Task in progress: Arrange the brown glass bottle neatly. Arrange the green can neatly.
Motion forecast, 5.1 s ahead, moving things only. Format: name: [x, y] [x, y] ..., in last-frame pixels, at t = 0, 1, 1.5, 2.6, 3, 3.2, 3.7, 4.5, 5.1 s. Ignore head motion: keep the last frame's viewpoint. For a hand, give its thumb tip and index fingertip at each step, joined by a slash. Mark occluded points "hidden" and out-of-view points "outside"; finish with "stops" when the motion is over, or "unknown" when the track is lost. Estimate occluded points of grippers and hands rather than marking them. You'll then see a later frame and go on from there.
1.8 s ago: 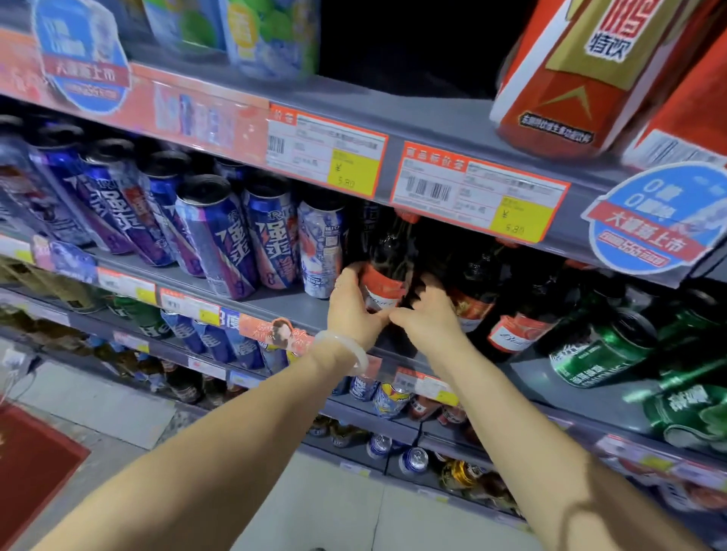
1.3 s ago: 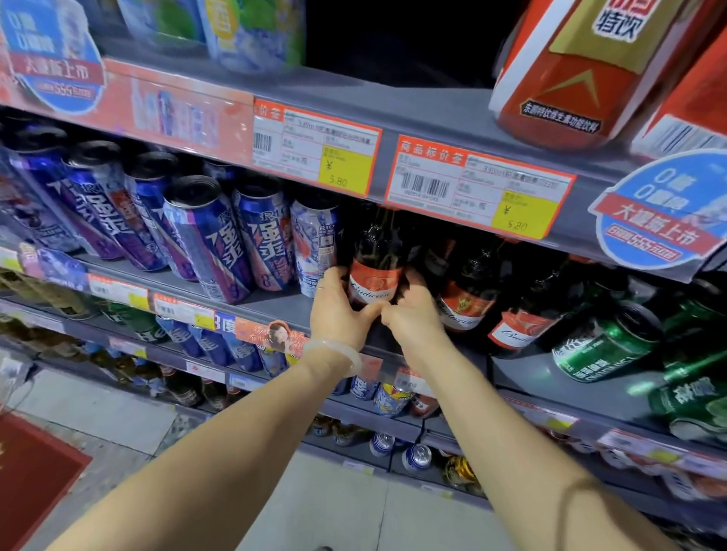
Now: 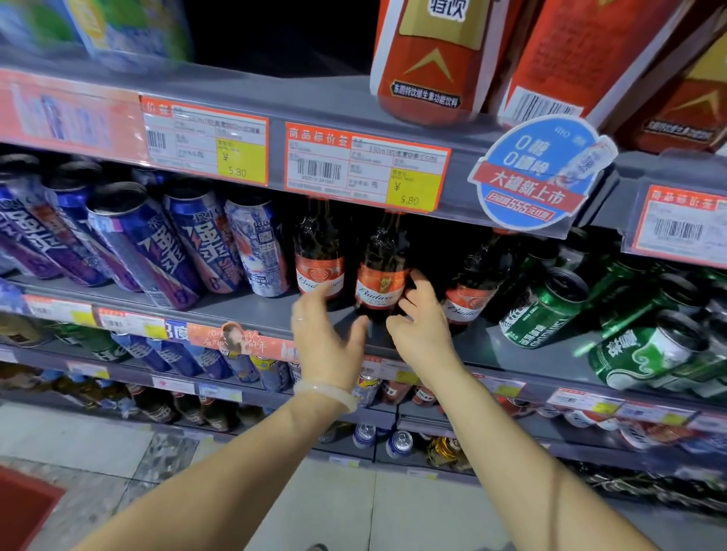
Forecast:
brown Budweiser bottle: [474, 286] [472, 288] [435, 276] [451, 275] stops
green Tsingtao can: [543, 308] [543, 308] [543, 308] [545, 307] [517, 310] [504, 309] [512, 296] [532, 310] [532, 310]
left hand: [362, 315]/[329, 280] [361, 297]/[291, 255] [361, 290]/[297, 249] [489, 360]/[473, 299] [507, 342]/[490, 279] [499, 330]/[494, 280] [511, 326]/[495, 263] [567, 280]/[522, 245] [553, 263]/[530, 222]
right hand: [392, 317]/[399, 268] [440, 305]/[482, 288] [399, 295]/[419, 293] [531, 302]/[606, 285] [496, 318]/[520, 291] [515, 307]/[511, 305] [532, 286]/[551, 236] [518, 273]/[524, 225] [535, 276]/[533, 235]

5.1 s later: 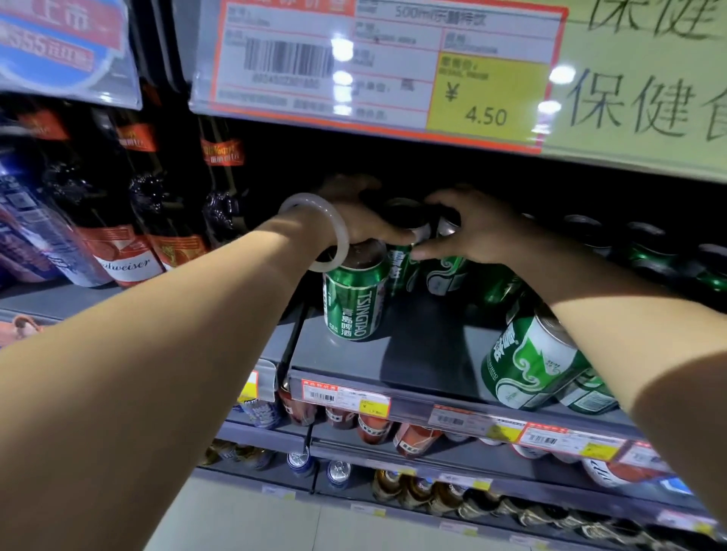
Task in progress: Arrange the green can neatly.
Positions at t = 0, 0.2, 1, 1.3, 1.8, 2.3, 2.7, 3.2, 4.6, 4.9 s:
green Tsingtao can: [354, 291] [354, 291] [363, 284] [361, 284] [347, 281] [336, 276] stops
green and white can: [534, 358] [534, 358] [534, 358] [538, 352] [433, 309] [401, 285] [406, 270] stops
green and white can: [591, 392] [591, 392] [591, 392] [591, 392] [591, 392] [591, 392] [591, 392] [635, 361] [537, 315] [515, 345]
green and white can: hidden hidden hidden hidden [659, 296] [659, 296] [659, 296] [659, 296] [659, 296] [639, 311]
green and white can: [715, 377] [715, 377] [715, 377] [715, 377] [715, 377] [715, 377] [715, 377] hidden outside [698, 372]
left hand: [418, 237]/[401, 189] [414, 238]/[383, 191] [424, 272]/[368, 232] [385, 285]/[363, 239] [377, 297]/[339, 250] [356, 298]/[318, 269] [431, 327]/[387, 265] [564, 308]/[620, 244] [584, 333]/[579, 237] [677, 333]/[722, 259]
right hand: [408, 256]/[415, 208] [419, 268]/[418, 209] [490, 270]/[499, 207] [507, 369]/[500, 268] [417, 329]/[416, 238] [378, 305]/[420, 246] [430, 318]/[462, 250] [583, 348]/[636, 323] [663, 348]/[714, 304] [664, 362]/[722, 349]

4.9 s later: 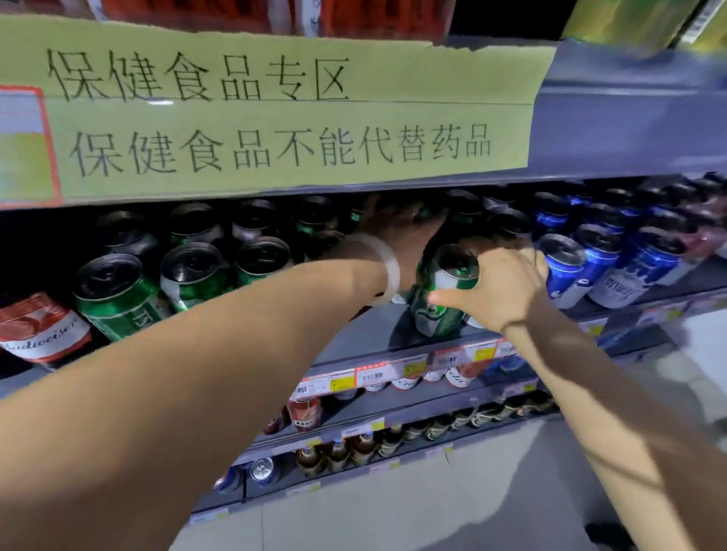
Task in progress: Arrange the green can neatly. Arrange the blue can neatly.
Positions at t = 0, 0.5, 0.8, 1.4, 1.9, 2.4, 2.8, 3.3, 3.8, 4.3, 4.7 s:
green and white can: [395, 259] [384, 282] [384, 284] [390, 283] stops
green and white can: [444, 291] [432, 291] [440, 286] [456, 272] stops
blue and white can: [554, 267] [554, 267] [554, 267] [554, 267] [554, 267] [554, 267] [554, 267] [554, 267] [554, 267] [554, 267] [458, 290]
blue and white can: [588, 261] [588, 261] [588, 261] [588, 261] [588, 261] [588, 261] [588, 261] [588, 261] [588, 261] [588, 261] [576, 274]
left hand: [431, 266]/[447, 204] [404, 280]/[395, 244] [415, 287]/[387, 246] [433, 279]/[384, 215] [417, 231]/[373, 219] [430, 236]/[412, 185] [426, 237]/[405, 190] [413, 240]/[403, 191] [419, 234]/[403, 189] [451, 198]/[419, 177] [523, 292]/[509, 236]
right hand: [423, 291]/[462, 269] [409, 289]/[430, 245] [425, 292]/[429, 230] [446, 245]/[449, 215] [454, 235]/[450, 219] [449, 240]/[441, 187] [442, 241]/[431, 197] [454, 243]/[445, 188] [457, 246]/[442, 193] [511, 203]/[510, 188] [538, 285]/[550, 228]

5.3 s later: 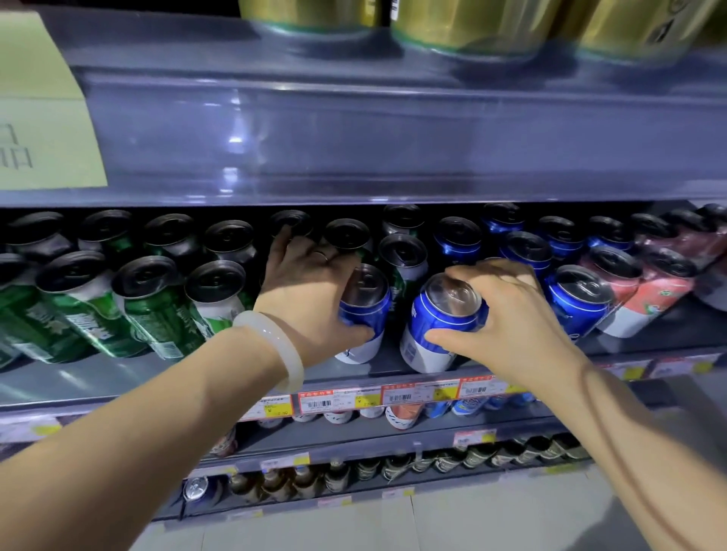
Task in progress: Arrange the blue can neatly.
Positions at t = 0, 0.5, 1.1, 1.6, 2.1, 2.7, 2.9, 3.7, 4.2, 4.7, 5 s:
green and white can: [402, 267] [402, 267] [358, 287] [357, 277] stops
blue and white can: [362, 312] [370, 327] [340, 362] [349, 339] [385, 327] [401, 329] [397, 333] [407, 326] [411, 327] [424, 328] [420, 331]
blue and white can: [441, 323] [442, 315] [434, 333] [434, 333] [434, 333] [434, 333] [446, 317] [463, 314] stops
blue and white can: [576, 302] [576, 302] [576, 302] [576, 302] [576, 302] [576, 302] [576, 302] [576, 302] [576, 302] [558, 319] [585, 312]
pink and white can: [647, 293] [647, 293] [647, 293] [647, 293] [647, 293] [647, 293] [647, 293] [657, 298] [663, 301] [717, 292] [717, 292]
left hand: [383, 326]/[362, 261] [383, 368]/[353, 303] [353, 397]/[328, 321] [358, 367]/[332, 292] [395, 359]/[352, 282] [424, 352]/[396, 273] [419, 360]/[393, 280] [439, 350]/[409, 285] [441, 351]/[403, 268] [454, 351]/[416, 273] [449, 353]/[411, 284]
right hand: [428, 331]/[441, 265] [416, 312]/[432, 257] [344, 313]/[364, 272] [363, 289]/[352, 263] [361, 393]/[324, 309] [442, 344]/[445, 258] [438, 332]/[437, 246] [586, 295]/[561, 240] [608, 309]/[600, 255] [524, 352]/[503, 256] [463, 335]/[452, 243]

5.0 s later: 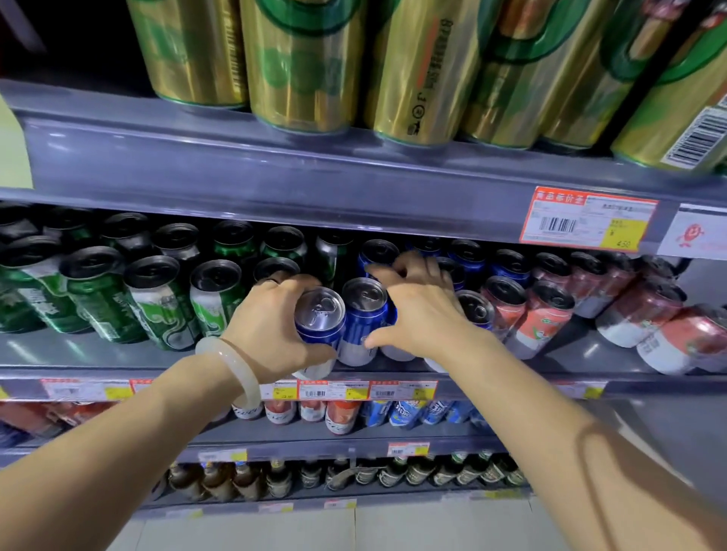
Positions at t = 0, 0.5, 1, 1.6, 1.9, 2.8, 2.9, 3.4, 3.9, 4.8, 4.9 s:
blue and white can: [318, 329] [316, 321] [324, 323] [337, 316] [337, 316] [337, 316] [337, 316] [337, 316] [344, 332] [376, 301] [376, 301]
blue and white can: [361, 320] [360, 321] [367, 316] [378, 300] [378, 300] [378, 300] [390, 317] [376, 323] [376, 312] [403, 308] [401, 311]
blue and white can: [398, 344] [398, 344] [398, 344] [398, 344] [398, 344] [398, 344] [398, 344] [398, 344] [424, 320] [447, 329] [447, 329]
blue and white can: [468, 322] [468, 322] [468, 322] [468, 322] [468, 322] [468, 322] [474, 328] [486, 323] [487, 333] [512, 322] [519, 322]
pink and white can: [503, 304] [503, 304] [503, 304] [530, 304] [557, 312] [613, 314] stops
pink and white can: [540, 320] [540, 320] [540, 320] [547, 316] [561, 319] [649, 321] stops
left hand: [338, 350]/[323, 291] [339, 334]/[321, 282] [344, 332]/[325, 277] [541, 321]/[505, 297] [547, 308]/[528, 300] [478, 295]/[438, 286] [438, 304]/[397, 276] [416, 319]/[399, 266] [363, 346]/[355, 271] [417, 320]/[400, 267] [413, 323]/[399, 274]
right hand: [361, 338]/[364, 260] [351, 334]/[347, 279] [363, 330]/[355, 272] [543, 333]/[552, 305] [550, 318]/[557, 316] [490, 336]/[497, 283] [453, 341]/[466, 277] [474, 334]/[478, 273] [408, 336]/[402, 278] [470, 342]/[468, 268] [481, 335]/[476, 274]

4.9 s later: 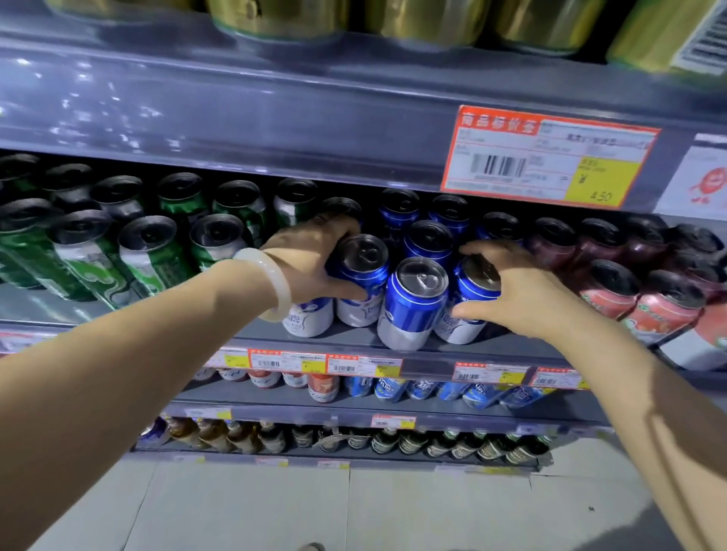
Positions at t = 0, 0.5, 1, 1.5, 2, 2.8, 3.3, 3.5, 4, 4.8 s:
blue and white can: [309, 307] [309, 307] [309, 307] [309, 307] [309, 307] [294, 282] [291, 283] [305, 289] stops
blue and white can: [360, 279] [359, 291] [358, 302] [357, 314] [357, 314] [353, 278] [353, 279] [354, 279] [355, 283] [352, 255]
blue and white can: [412, 302] [422, 305] [408, 300] [414, 285] [405, 292] [405, 292] [405, 292] [405, 292] [409, 289] [414, 300]
blue and white can: [468, 299] [522, 309] [522, 309] [522, 309] [526, 300] [532, 282] stops
blue and white can: [428, 243] [428, 243] [441, 252] [466, 291] [458, 305] [458, 305] [458, 305] [458, 305] [458, 305] [467, 291]
left hand: [367, 294]/[360, 238] [437, 323]/[436, 253] [421, 313]/[417, 252] [431, 298]/[421, 232] [363, 315]/[348, 222] [318, 272]/[313, 237] [326, 284]/[321, 232] [347, 285]/[337, 220] [375, 283]/[374, 237] [463, 303]/[457, 259]
right hand: [448, 311]/[454, 241] [483, 267]/[455, 217] [433, 285]/[423, 224] [468, 308]/[452, 242] [512, 314]/[504, 244] [329, 283]/[363, 253] [343, 281]/[351, 244] [376, 281]/[391, 225] [398, 293]/[412, 236] [462, 306]/[481, 273]

